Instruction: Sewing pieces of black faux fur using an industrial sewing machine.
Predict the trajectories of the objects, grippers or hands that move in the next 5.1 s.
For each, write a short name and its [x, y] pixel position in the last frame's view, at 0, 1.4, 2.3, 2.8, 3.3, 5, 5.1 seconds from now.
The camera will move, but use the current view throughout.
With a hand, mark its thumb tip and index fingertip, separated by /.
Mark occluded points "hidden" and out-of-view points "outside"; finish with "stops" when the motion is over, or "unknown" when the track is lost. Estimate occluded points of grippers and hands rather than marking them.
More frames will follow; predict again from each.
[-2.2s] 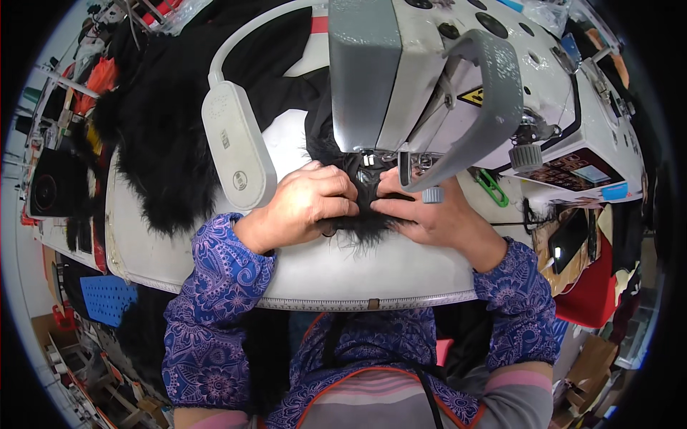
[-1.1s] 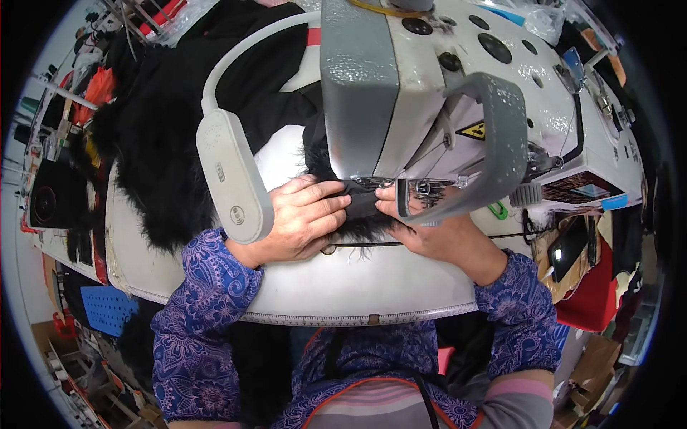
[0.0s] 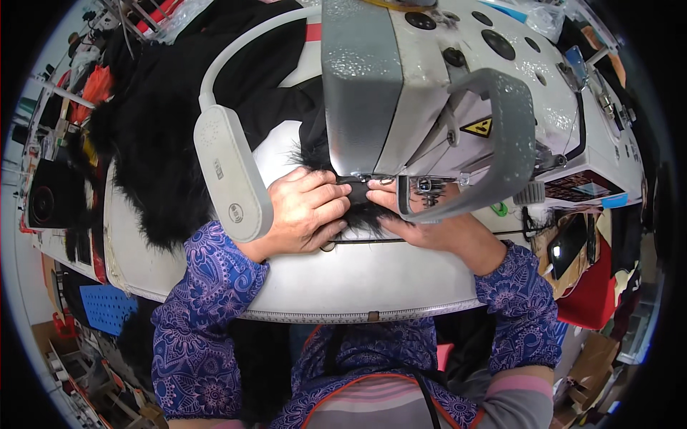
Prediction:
left hand: [339, 225]/[342, 205] [339, 212]/[351, 184] [333, 207]/[343, 191] [341, 214]/[356, 202] [287, 157]/[295, 140] [335, 226]/[343, 219] [331, 227]/[348, 216]
right hand: [389, 220]/[377, 194] [397, 209]/[392, 184] [392, 211]/[392, 201] [387, 216]/[380, 206] [386, 217]/[375, 206] [385, 232]/[380, 215] [386, 230]/[382, 215]

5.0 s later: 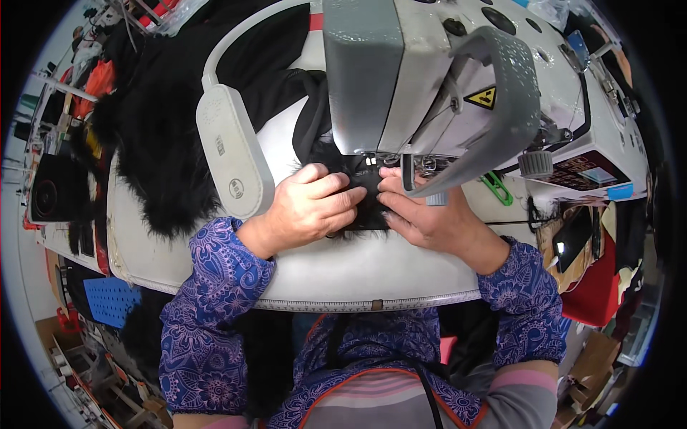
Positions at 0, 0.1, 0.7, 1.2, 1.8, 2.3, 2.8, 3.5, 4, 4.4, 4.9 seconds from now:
left hand: [339, 213]/[347, 206] [334, 214]/[352, 203] [336, 213]/[358, 187] [342, 204]/[357, 169] [341, 200]/[356, 166] [324, 173]/[341, 156] [338, 202]/[347, 190] [337, 193]/[348, 182] [325, 196]/[343, 184] [338, 203]/[349, 193] [342, 205]/[354, 194]
right hand: [389, 220]/[385, 202] [390, 218]/[387, 202] [389, 216]/[381, 188] [393, 200]/[386, 171] [385, 199]/[403, 182] [387, 196]/[410, 184] [393, 205]/[387, 197] [391, 201]/[387, 190] [399, 201]/[389, 188] [393, 193]/[394, 189] [400, 193]/[391, 188]

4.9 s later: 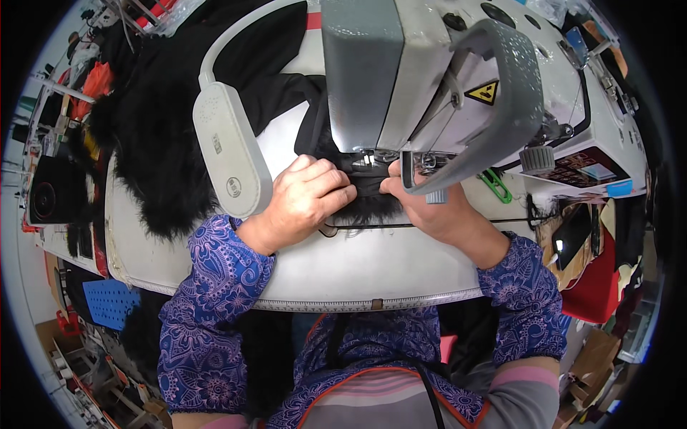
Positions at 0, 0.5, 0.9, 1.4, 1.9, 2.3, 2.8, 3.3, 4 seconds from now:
left hand: [341, 205]/[352, 193] [341, 203]/[357, 191] [346, 217]/[361, 203] [347, 209]/[355, 195] [337, 216]/[359, 200] [333, 213]/[356, 195] [328, 195]/[355, 178] stops
right hand: [399, 192]/[390, 186] [388, 194]/[387, 191] [390, 199]/[386, 194] [389, 204]/[382, 189] [393, 203]/[384, 198] [401, 204]/[382, 196] [407, 184]/[386, 175] [404, 183]/[382, 173] [409, 186]/[383, 169]

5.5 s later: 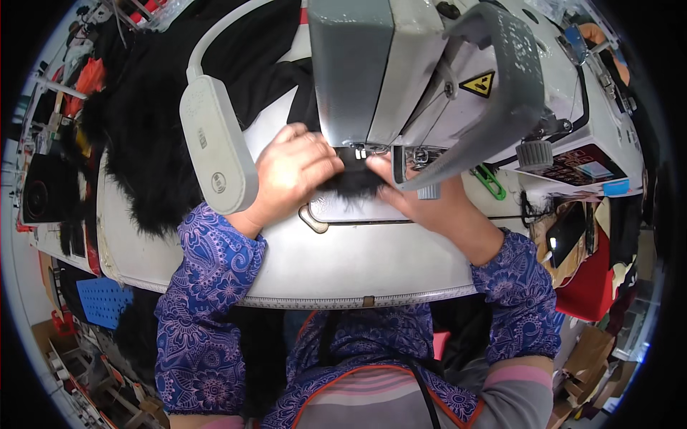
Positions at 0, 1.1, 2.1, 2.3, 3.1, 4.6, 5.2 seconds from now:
left hand: [325, 178]/[337, 166] [328, 191]/[344, 181] [332, 204]/[352, 193] [327, 187]/[342, 174] [336, 198]/[350, 175] [340, 196]/[345, 165] [261, 142]/[247, 116]
right hand: [392, 184]/[375, 169] [384, 189]/[372, 181] [393, 190]/[381, 190] [393, 192]/[368, 190] [387, 192]/[379, 175] [399, 171]/[381, 158] [410, 179]/[412, 163]

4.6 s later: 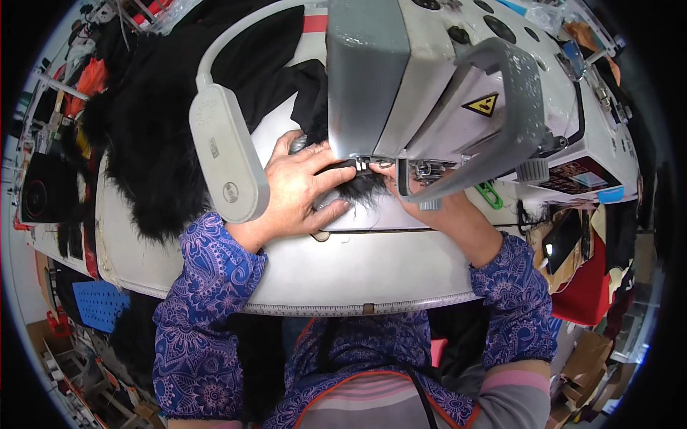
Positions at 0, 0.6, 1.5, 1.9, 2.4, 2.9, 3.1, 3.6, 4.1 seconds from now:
black fur-trimmed garment: [180, 90] [174, 96] [145, 104] [156, 93] [183, 91] [186, 89] [169, 93] [157, 129] [148, 126]
left hand: [341, 205]/[345, 175] [262, 150]/[248, 124] [93, 204]/[85, 198] [75, 107]/[71, 117] [110, 107]/[98, 128] [108, 87]/[101, 99] [68, 76]/[65, 78] [206, 219]/[208, 200] [202, 183]/[204, 166]
right hand: [398, 180]/[381, 168] [409, 189]/[412, 174] [485, 136]/[487, 122] [417, 220]/[415, 212] [428, 222]/[426, 217] [437, 230]/[437, 223] [433, 222]/[438, 220] [324, 258]/[307, 237] [159, 216]/[151, 203]

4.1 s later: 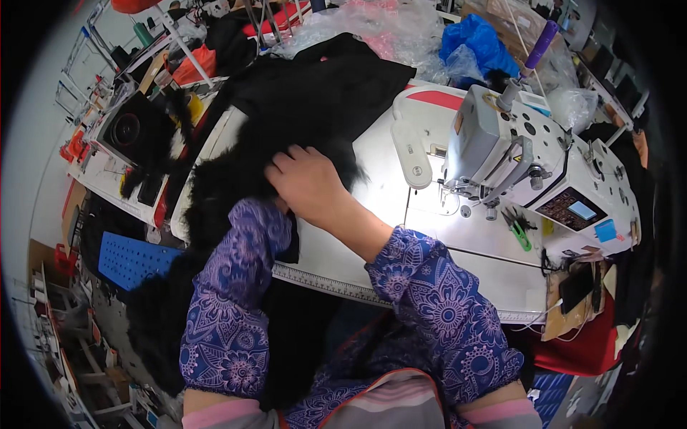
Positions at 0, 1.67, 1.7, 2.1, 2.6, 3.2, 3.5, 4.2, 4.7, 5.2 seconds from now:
black fur-trimmed garment: [290, 123] [287, 149] [287, 149] [286, 178] [306, 200] [307, 114] [306, 116] [325, 120] stops
black faux fur strip: hidden hidden hidden hidden hidden hidden hidden [512, 218] [476, 254] [457, 275]
left hand: [310, 186]/[314, 175] [308, 197]/[312, 181] [308, 202]/[312, 186] [308, 334]/[317, 321] [353, 356]/[348, 327] [268, 153]/[276, 117] [252, 149]/[260, 114] [319, 201]/[330, 185] [414, 238]/[415, 233] [432, 243]/[440, 236]
right hand: [283, 191]/[281, 179] [311, 196]/[308, 179] [315, 188]/[313, 173] [322, 168]/[336, 149] [366, 316]/[348, 274] [459, 263]/[462, 248] [467, 267]/[472, 256] [506, 234]/[513, 222] [434, 267]/[439, 251] [495, 285]/[488, 276]

